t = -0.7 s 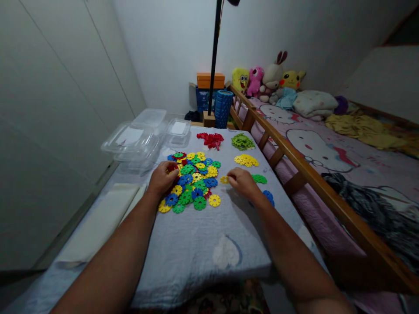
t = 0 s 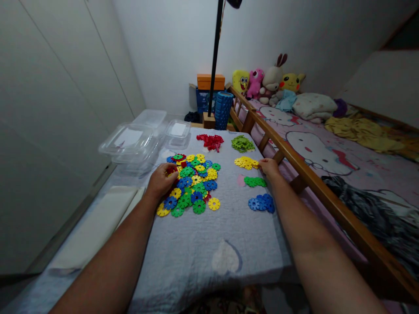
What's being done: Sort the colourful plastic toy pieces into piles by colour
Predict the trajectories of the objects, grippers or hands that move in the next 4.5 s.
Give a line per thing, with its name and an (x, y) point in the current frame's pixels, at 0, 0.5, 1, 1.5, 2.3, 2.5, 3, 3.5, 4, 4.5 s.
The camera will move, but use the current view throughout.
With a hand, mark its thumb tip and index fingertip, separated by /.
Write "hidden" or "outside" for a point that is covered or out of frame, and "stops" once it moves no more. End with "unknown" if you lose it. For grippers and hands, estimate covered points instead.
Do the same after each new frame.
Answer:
yellow flower-shaped disc: (211, 174) (211, 174) (212, 172) (235, 163) (252, 164) hidden hidden hidden hidden hidden
green flower-shaped disc: (216, 167) (216, 167) (216, 167) (216, 167) (216, 167) (216, 167) (216, 168) (224, 166) (259, 179) (256, 181)
right hand: (258, 163)/(258, 163) (226, 171)/(221, 169) (213, 176)/(212, 169) (238, 164)/(237, 163) (253, 162)/(254, 160) (247, 161)/(246, 160) (221, 170)/(213, 166) (229, 166)/(225, 166) (262, 177)/(259, 177) (257, 175)/(252, 173)

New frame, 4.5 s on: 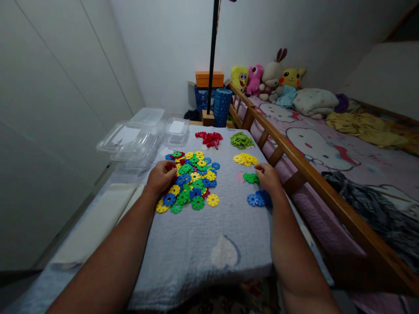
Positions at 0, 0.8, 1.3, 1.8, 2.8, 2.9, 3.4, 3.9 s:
yellow flower-shaped disc: (210, 175) (210, 176) (211, 177) (217, 182) (245, 156) (246, 158) hidden hidden
right hand: (256, 171)/(251, 169) (213, 185)/(208, 178) (216, 186)/(207, 175) (220, 182)/(216, 181) (247, 156)/(247, 154) (249, 156)/(249, 155) (243, 156)/(242, 156) (220, 171)/(213, 165)

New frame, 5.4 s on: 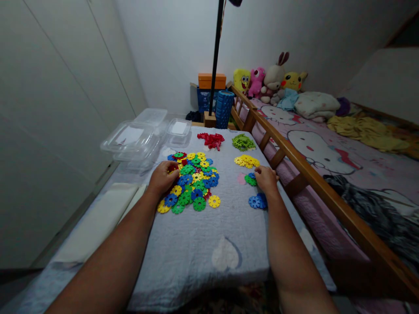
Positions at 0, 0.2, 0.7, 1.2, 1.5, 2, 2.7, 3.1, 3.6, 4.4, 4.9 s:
blue flower-shaped disc: (252, 176) (252, 175) (252, 175) (252, 175) (252, 175) (253, 175) (251, 173) (250, 189) (250, 195) hidden hidden
blue flower-shaped disc: (213, 181) (213, 181) (213, 181) (213, 181) (217, 181) (219, 182) (219, 182) (219, 182) (219, 182) (218, 181) (246, 173)
right hand: (257, 174)/(254, 171) (253, 171)/(250, 170) (216, 182)/(213, 176) (218, 182)/(215, 179) (221, 181)/(218, 180) (251, 173)/(253, 169) (248, 174)/(249, 169) (249, 192)/(246, 185) (246, 199)/(243, 193) (219, 182)/(219, 180) (249, 171)/(247, 170)

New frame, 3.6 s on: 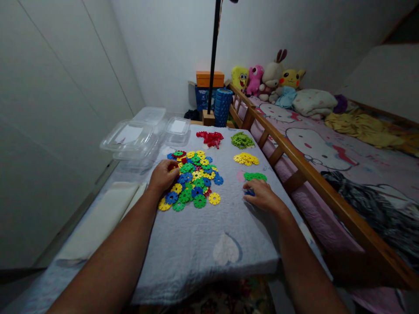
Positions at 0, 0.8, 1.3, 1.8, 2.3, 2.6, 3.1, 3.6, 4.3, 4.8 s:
blue flower-shaped disc: (218, 180) (218, 179) (245, 170) (246, 175) (246, 175) (246, 175) (246, 175) (246, 175) (245, 175) (250, 178)
yellow flower-shaped disc: (215, 199) (215, 199) (215, 199) (215, 199) (215, 199) (214, 199) (229, 175) (257, 157) hidden hidden
right hand: (245, 196)/(242, 190) (219, 179)/(219, 178) (248, 169)/(246, 168) (250, 171)/(248, 171) (216, 198)/(216, 191) (216, 202)/(215, 195) (231, 173)/(233, 171) (260, 158)/(260, 157) (245, 176)/(247, 172) (252, 177)/(253, 177)

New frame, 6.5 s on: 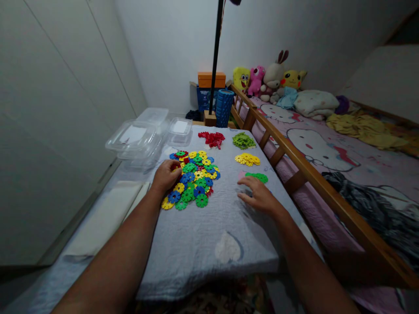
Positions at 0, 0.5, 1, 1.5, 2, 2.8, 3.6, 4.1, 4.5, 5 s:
blue flower-shaped disc: (217, 175) (218, 174) (220, 174) (252, 192) (257, 199) hidden hidden hidden hidden hidden
yellow flower-shaped disc: (213, 174) (213, 174) (213, 174) (213, 174) (213, 174) (213, 188) (259, 156) (257, 158) (256, 158) hidden
right hand: (239, 194)/(236, 185) (215, 178)/(216, 172) (224, 174)/(221, 172) (253, 189)/(250, 188) (260, 199)/(258, 200) (217, 189)/(216, 188) (261, 155)/(261, 153) (258, 157)/(258, 155) (256, 151)/(255, 149) (213, 171)/(213, 164)

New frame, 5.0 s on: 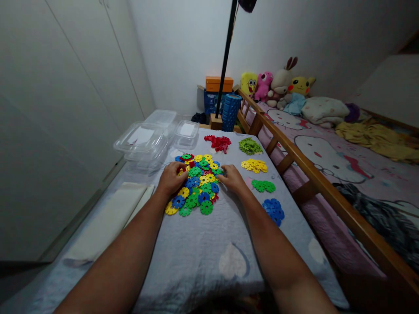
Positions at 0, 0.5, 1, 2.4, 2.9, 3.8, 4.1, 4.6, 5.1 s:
blue flower-shaped disc: (221, 173) (221, 174) (223, 174) (261, 206) (263, 209) hidden hidden hidden hidden
yellow flower-shaped disc: (221, 179) (221, 179) (221, 179) (221, 179) (221, 179) (221, 179) (224, 179) (243, 168) (251, 161)
right hand: (218, 176)/(219, 169) (219, 179)/(217, 173) (219, 179)/(219, 174) (263, 204)/(260, 205) (259, 208)/(256, 204) (227, 185)/(226, 182) (221, 181)/(222, 179) (247, 171)/(245, 168) (253, 161)/(252, 158)

